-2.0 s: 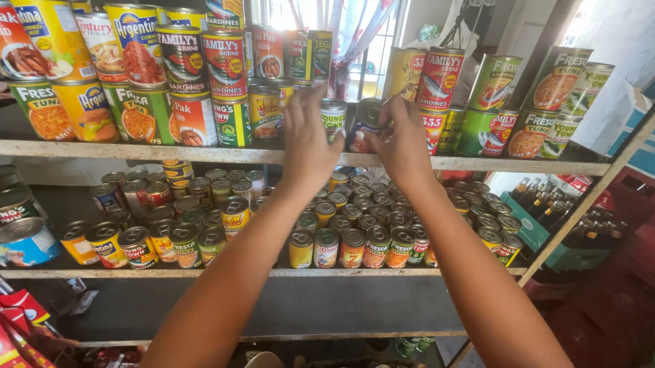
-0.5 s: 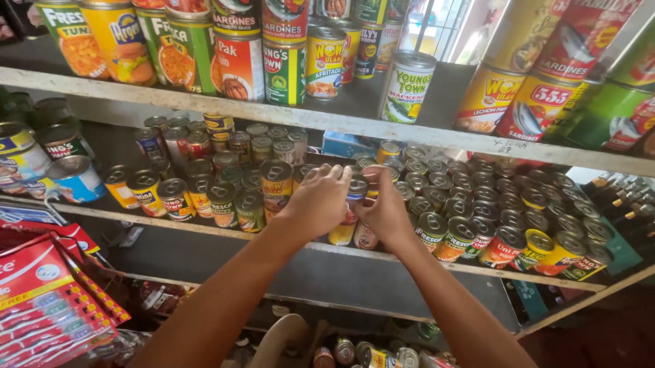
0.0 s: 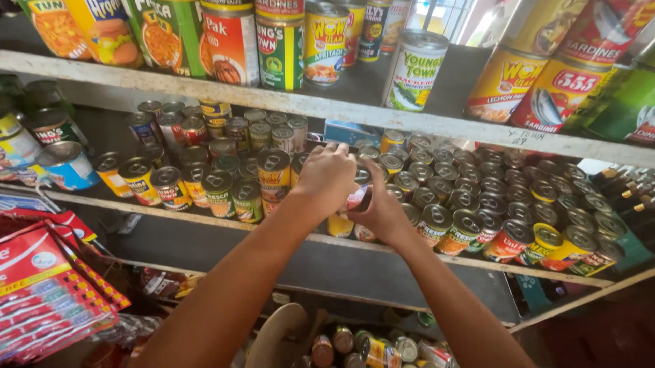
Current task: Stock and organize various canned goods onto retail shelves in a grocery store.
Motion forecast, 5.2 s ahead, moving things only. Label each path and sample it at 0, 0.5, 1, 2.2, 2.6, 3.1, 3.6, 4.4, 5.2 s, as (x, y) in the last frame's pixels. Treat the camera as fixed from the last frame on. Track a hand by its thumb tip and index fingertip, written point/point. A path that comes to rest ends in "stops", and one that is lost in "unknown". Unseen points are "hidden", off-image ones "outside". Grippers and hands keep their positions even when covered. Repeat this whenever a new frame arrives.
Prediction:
dark blue and white can: (357, 189) (354, 191) (343, 192) (452, 273) (524, 360) outside outside outside (413, 331)
small yellow-orange can: hidden (301, 168) hidden hidden (363, 276) outside outside outside outside
left hand: (355, 188)/(348, 167) (354, 188)/(343, 170) (342, 190)/(332, 170) (309, 190)/(315, 149) (368, 284)/(357, 245) outside outside outside/(318, 352) outside/(325, 358)
right hand: (346, 216)/(365, 162) (338, 218)/(364, 187) (329, 219)/(354, 196) (438, 293)/(469, 267) outside/(533, 358) outside outside outside/(401, 365) (403, 341)/(425, 320)

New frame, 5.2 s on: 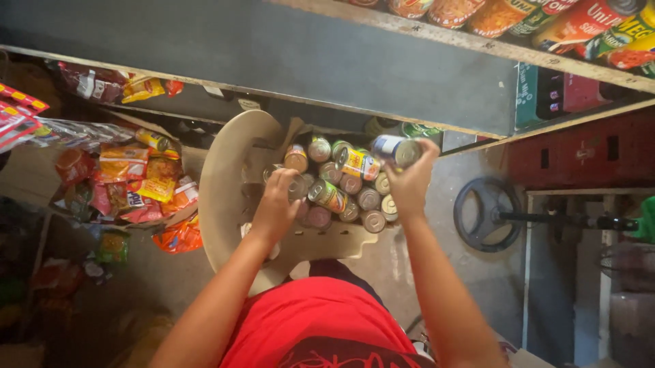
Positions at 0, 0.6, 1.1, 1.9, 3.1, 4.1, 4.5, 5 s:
dark blue and white can: (396, 150) (369, 129) (367, 143) stops
small yellow-orange can: (295, 187) (298, 181) (298, 173) (473, 128) (409, 141) hidden hidden hidden
left hand: (299, 201)/(296, 171) (297, 199)/(292, 165) (300, 189)/(295, 154) (478, 146)/(493, 87) (358, 166)/(363, 140) (389, 139)/(397, 106) (306, 50)/outside outside
right hand: (383, 159)/(413, 138) (365, 137)/(374, 116) (380, 130)/(387, 115) (444, 152)/(476, 111) (412, 154)/(412, 127) (448, 146)/(450, 114) (406, 100)/(396, 58) outside

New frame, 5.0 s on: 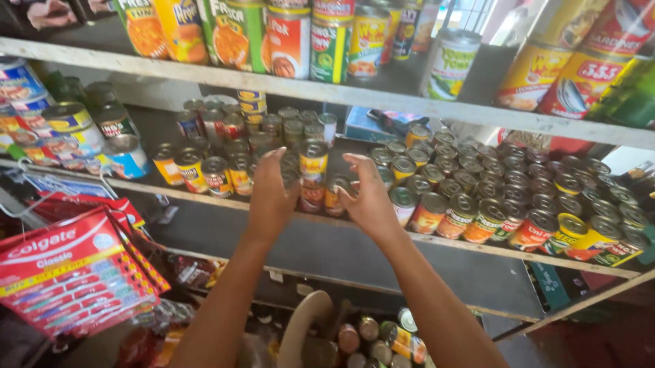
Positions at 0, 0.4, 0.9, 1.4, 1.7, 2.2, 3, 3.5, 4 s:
green Fresca tuna can: (267, 176) (265, 175) (263, 174) (264, 162) (336, 225) (416, 325) (412, 364) (408, 364) (398, 352)
yellow-orange Wow Ulam can: (313, 162) (313, 162) (319, 160) (371, 191) (438, 249) (496, 346) outside outside (454, 351)
left hand: (297, 183)/(281, 149) (280, 179)/(261, 152) (274, 177)/(260, 148) (284, 171)/(259, 142) (346, 236)/(315, 199) (423, 339)/(412, 301) (404, 358)/(391, 339) (396, 358)/(382, 337) (384, 361)/(369, 335)
right hand: (338, 190)/(345, 157) (313, 166)/(328, 132) (315, 168)/(329, 130) (371, 201)/(393, 155) (435, 261)/(461, 218) (490, 358)/(504, 318) outside/(537, 367) outside/(477, 352) (451, 365)/(456, 332)

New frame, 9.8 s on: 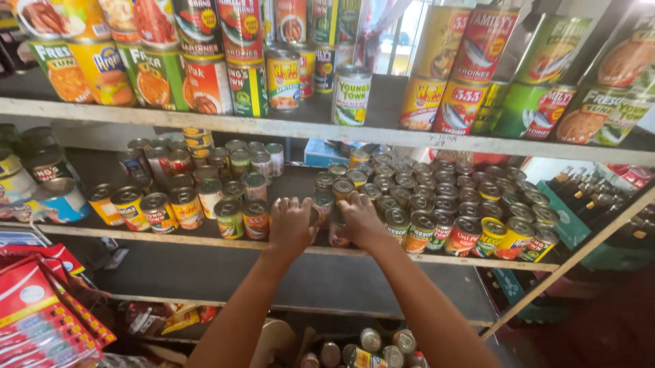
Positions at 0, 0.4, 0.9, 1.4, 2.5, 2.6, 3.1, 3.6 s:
plain yellow pull-tab can: (309, 221) (320, 217) (335, 227) (379, 304) outside outside hidden hidden
white Century tuna can with green lid: (339, 225) (337, 223) (357, 229) (402, 311) outside outside hidden hidden
left hand: (314, 228)/(308, 202) (320, 228)/(320, 201) (341, 239)/(332, 204) (380, 322)/(371, 279) outside outside outside outside
right hand: (338, 232)/(340, 205) (337, 235)/(340, 208) (346, 249)/(360, 210) (386, 331)/(399, 284) outside outside outside outside

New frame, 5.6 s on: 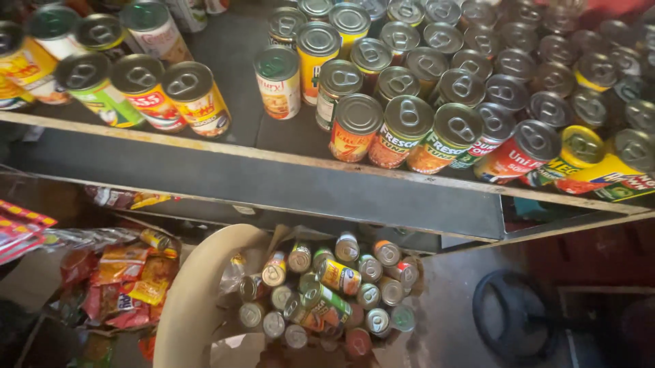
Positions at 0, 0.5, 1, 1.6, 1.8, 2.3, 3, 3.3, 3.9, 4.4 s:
tall yellow 555 can: hidden hidden hidden hidden hidden hidden hidden hidden (367, 282) (320, 307)
red Family's Brand sardines can: hidden hidden hidden hidden hidden hidden hidden hidden (445, 316) (364, 318)

